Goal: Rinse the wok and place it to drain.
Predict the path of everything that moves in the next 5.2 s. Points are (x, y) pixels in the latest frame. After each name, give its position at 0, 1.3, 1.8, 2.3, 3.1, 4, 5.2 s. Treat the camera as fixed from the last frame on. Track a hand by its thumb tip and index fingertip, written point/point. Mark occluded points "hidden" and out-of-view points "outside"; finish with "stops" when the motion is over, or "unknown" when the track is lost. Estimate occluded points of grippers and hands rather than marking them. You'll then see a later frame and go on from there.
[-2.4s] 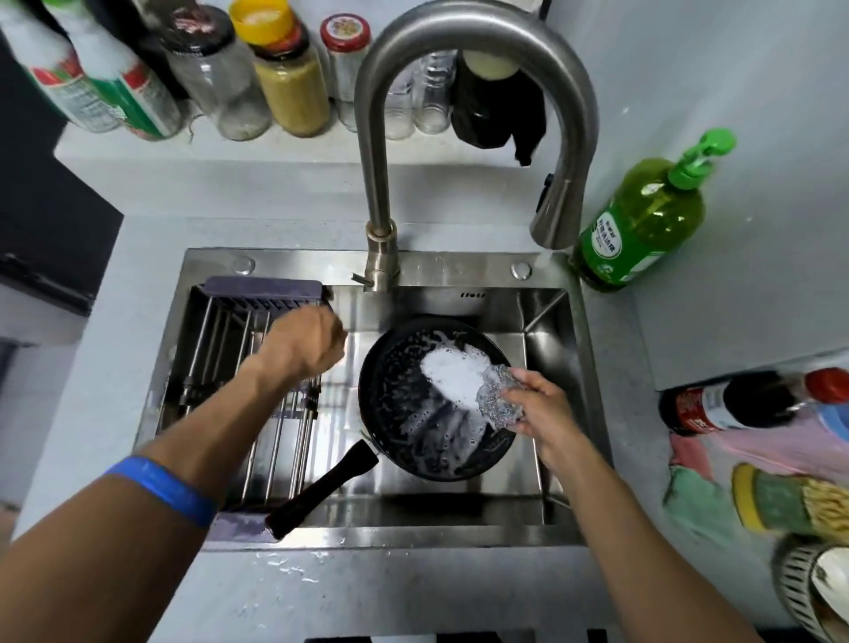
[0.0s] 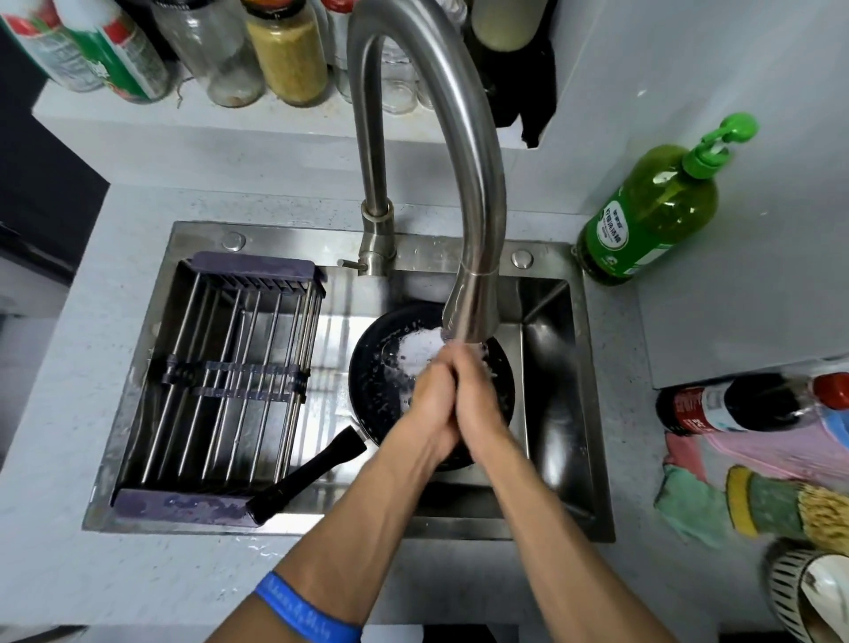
steel wool scrubber: hidden hidden (571, 343) (618, 304) stops
steel pull-out faucet spray head: (471, 305) (471, 305) (471, 305) (471, 305) (471, 305) (449, 325) (455, 294)
right hand: (485, 332)/(464, 342) (453, 342)/(440, 331) (561, 335)/(564, 312) (472, 331)/(459, 317) (455, 357)/(429, 338) (428, 300)/(436, 299) (430, 286)/(436, 279)

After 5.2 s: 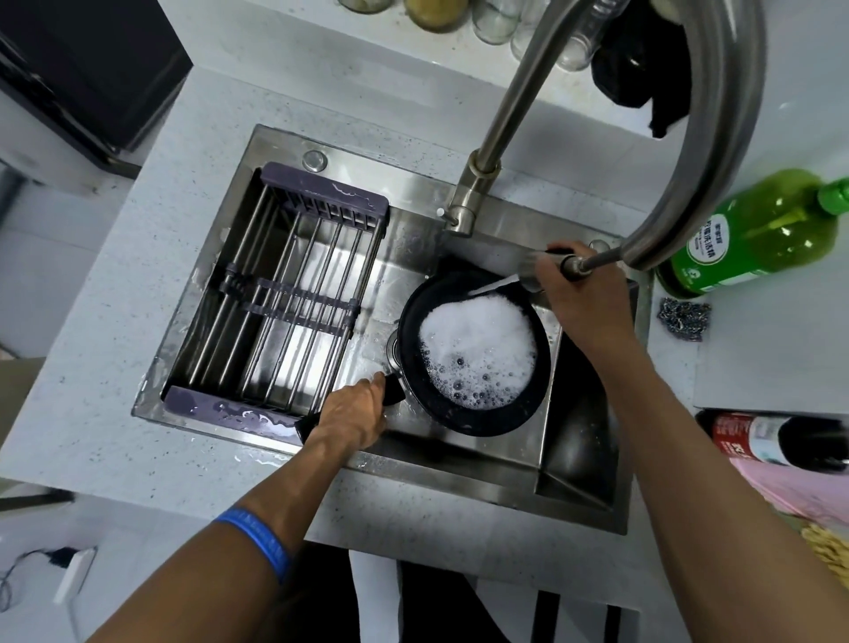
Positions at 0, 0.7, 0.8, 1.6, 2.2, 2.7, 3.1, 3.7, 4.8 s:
black wok with handle: (474, 353) (474, 355) (474, 356) (470, 353) (480, 354) (475, 353) (498, 361) (564, 404) (461, 374)
steel pull-out faucet spray head: (548, 272) (588, 357) (580, 360) (503, 357) (541, 289) (559, 286) (559, 286) (559, 286) (507, 294)
left hand: (384, 405)/(381, 363) (381, 406)/(380, 374) (381, 406)/(380, 373) (382, 407)/(381, 371) (386, 398)/(376, 390) (389, 400)/(369, 391) (413, 422)/(388, 415) (454, 492)/(417, 491) (378, 442)/(338, 455)
right hand: (539, 258)/(540, 253) (576, 337)/(604, 368) (570, 339)/(597, 369) (500, 343)/(517, 367) (541, 259)/(555, 285) (504, 423)/(503, 420) (576, 399)/(574, 409) (621, 324)/(653, 342) (502, 285)/(504, 295)

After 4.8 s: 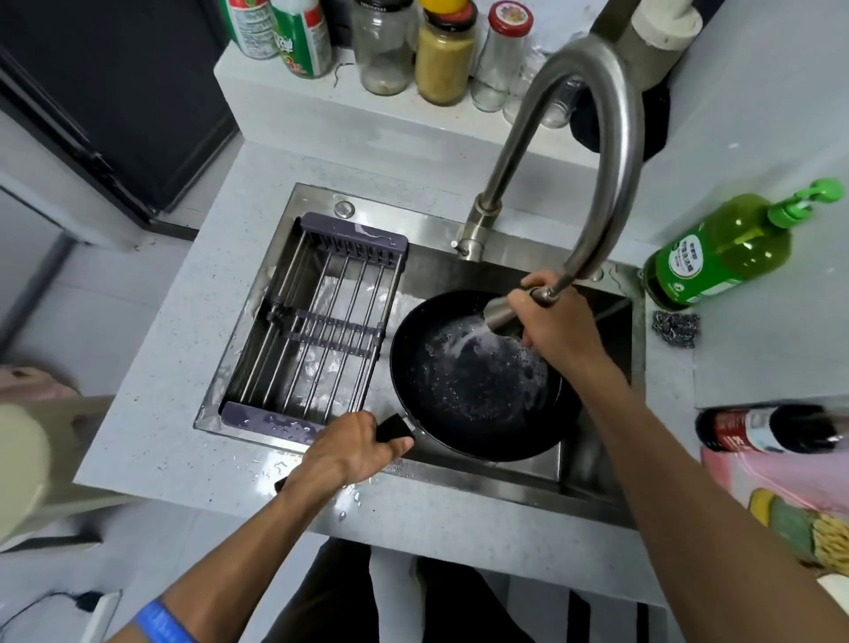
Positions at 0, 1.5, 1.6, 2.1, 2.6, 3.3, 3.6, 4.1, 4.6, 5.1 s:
black wok with handle: (480, 377) (478, 356) (479, 347) (518, 380) (515, 366) (507, 357) (505, 360) (517, 372) (513, 369) (520, 379)
steel pull-out faucet spray head: (515, 308) (559, 323) (542, 325) (552, 339) (553, 346) (577, 292) (579, 296) (586, 294) stops
left hand: (411, 439)/(376, 452) (378, 439)/(371, 433) (386, 431)/(375, 432) (434, 453)/(414, 459) (459, 472)/(443, 471) (456, 470)/(431, 470) (461, 466)/(431, 468) (470, 471)/(438, 461) (441, 442)/(423, 453) (436, 434)/(420, 442)
right hand: (511, 293)/(513, 303) (552, 308)/(552, 323) (541, 312)/(540, 327) (546, 322)/(562, 349) (546, 330)/(567, 356) (572, 270)/(583, 292) (557, 290)/(577, 302) (566, 414)/(531, 413) (603, 415)/(609, 422) (501, 325)/(513, 306)

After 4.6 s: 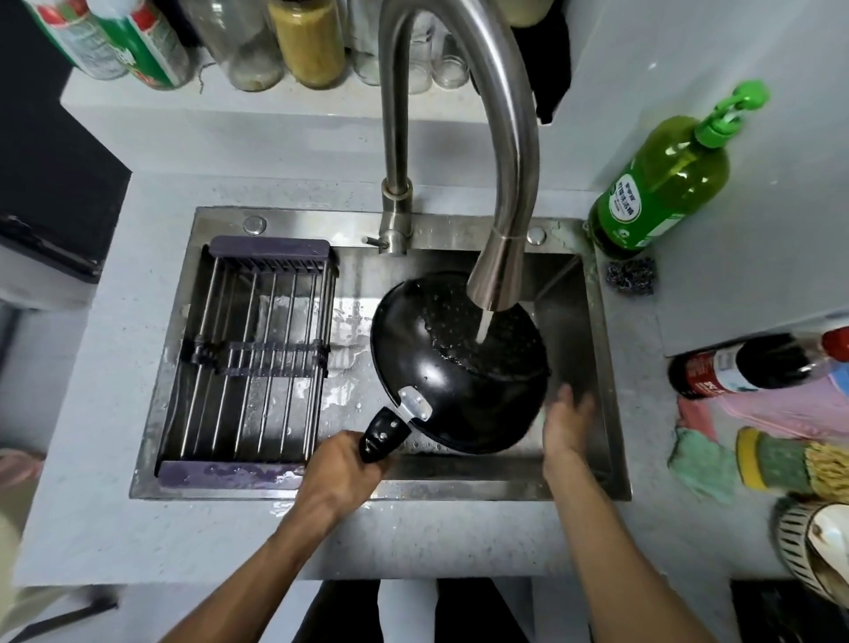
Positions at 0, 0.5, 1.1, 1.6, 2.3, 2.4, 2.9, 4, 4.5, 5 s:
black wok with handle: (459, 362) (466, 371) (473, 370) (472, 364) (480, 338) (477, 340) (479, 392) (485, 352) (470, 348) (454, 342)
left hand: (394, 457)/(377, 474) (386, 451)/(369, 463) (396, 438)/(378, 449) (403, 449)/(384, 464) (378, 419)/(370, 429) (373, 421)/(365, 431) (328, 400)/(349, 385) (381, 466)/(361, 456) (377, 454)/(348, 456) (373, 445)/(337, 457)
right hand: (566, 388)/(578, 392) (433, 318)/(447, 293) (419, 337)/(430, 309) (506, 372)/(529, 350) (549, 368)/(518, 364) (549, 354)/(517, 352) (539, 351)/(533, 359) (426, 363)/(437, 324) (417, 343)/(437, 306) (417, 419)/(411, 385)

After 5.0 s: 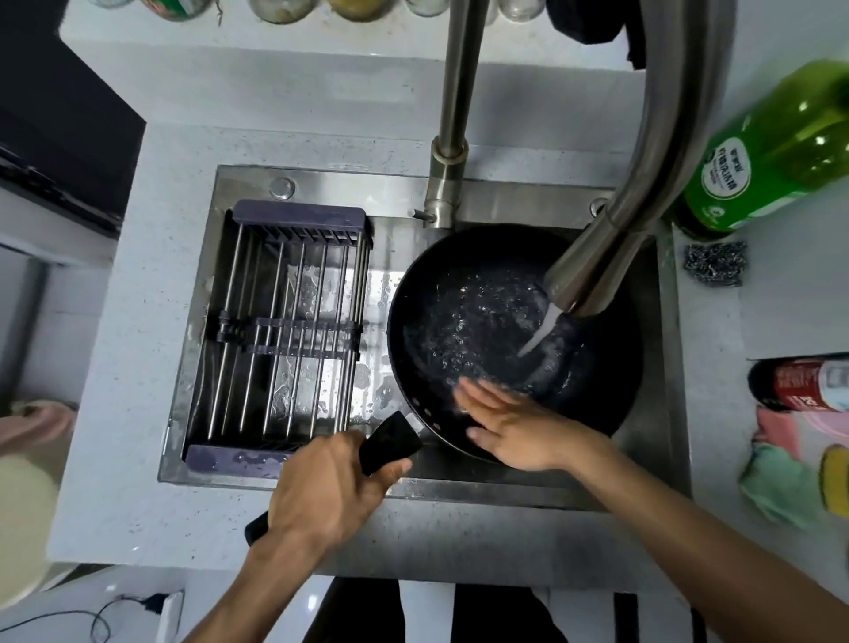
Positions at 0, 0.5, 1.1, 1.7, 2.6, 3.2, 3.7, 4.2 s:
black wok with handle: (515, 342) (557, 367) (510, 362) (508, 366) (419, 373) (251, 340) (213, 326) (252, 330)
steel pull-out faucet spray head: (593, 268) (593, 268) (593, 268) (593, 268) (622, 263) (533, 296) (521, 301) (505, 300)
left hand: (420, 457)/(377, 464) (432, 478)/(381, 474) (410, 469)/(362, 478) (412, 487)/(381, 482) (304, 590)/(249, 603) (249, 594)/(200, 610) (230, 514)/(189, 540) (247, 474)/(214, 468)
right hand: (461, 419)/(454, 377) (461, 329)/(474, 278) (529, 358)/(540, 316) (609, 340)/(619, 292) (598, 224)/(599, 218) (516, 263)/(527, 297) (501, 265)/(507, 293) (482, 263)/(487, 281)

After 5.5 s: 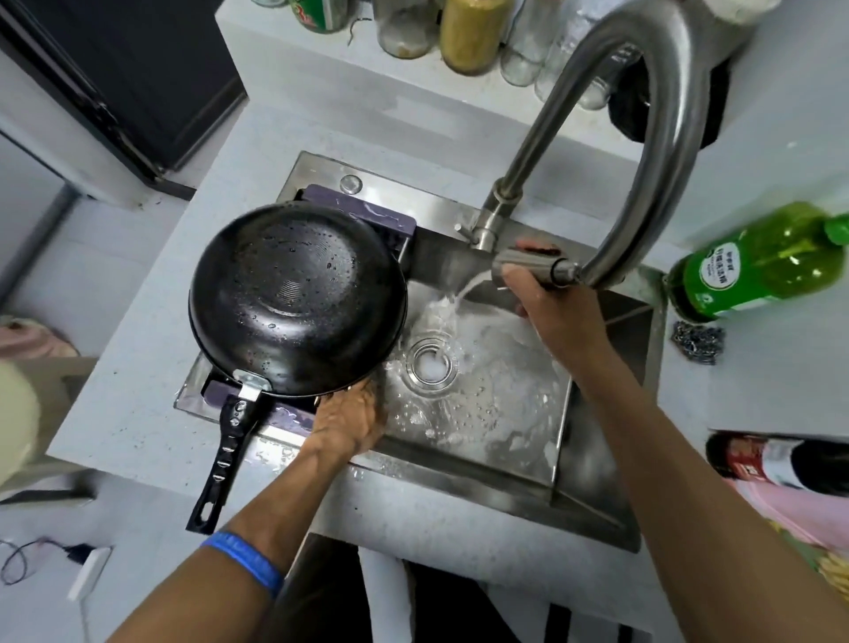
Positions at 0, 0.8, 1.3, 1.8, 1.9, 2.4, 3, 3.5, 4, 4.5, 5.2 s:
steel pull-out faucet spray head: (528, 270) (666, 280) (684, 309) (661, 343) (648, 351) (569, 353) (485, 317) (419, 240) (382, 220) (480, 318) (609, 299)
left hand: (387, 409)/(378, 384) (370, 487)/(386, 450) (372, 489)/(389, 450) (364, 489)/(385, 456) (364, 484)/(385, 454) (360, 493)/(385, 445) (365, 485)/(382, 440) (371, 483)/(384, 436) (367, 478)/(380, 434) (366, 485)/(383, 432) (384, 489)/(386, 437)
right hand: (508, 272)/(511, 254) (649, 282)/(651, 285) (652, 314)/(670, 328) (628, 346)/(652, 361) (619, 351)/(645, 370) (542, 330)/(548, 379) (462, 305)/(471, 320) (398, 228)/(421, 237) (357, 209)/(378, 222) (459, 309)/(477, 316) (592, 300)/(609, 308)

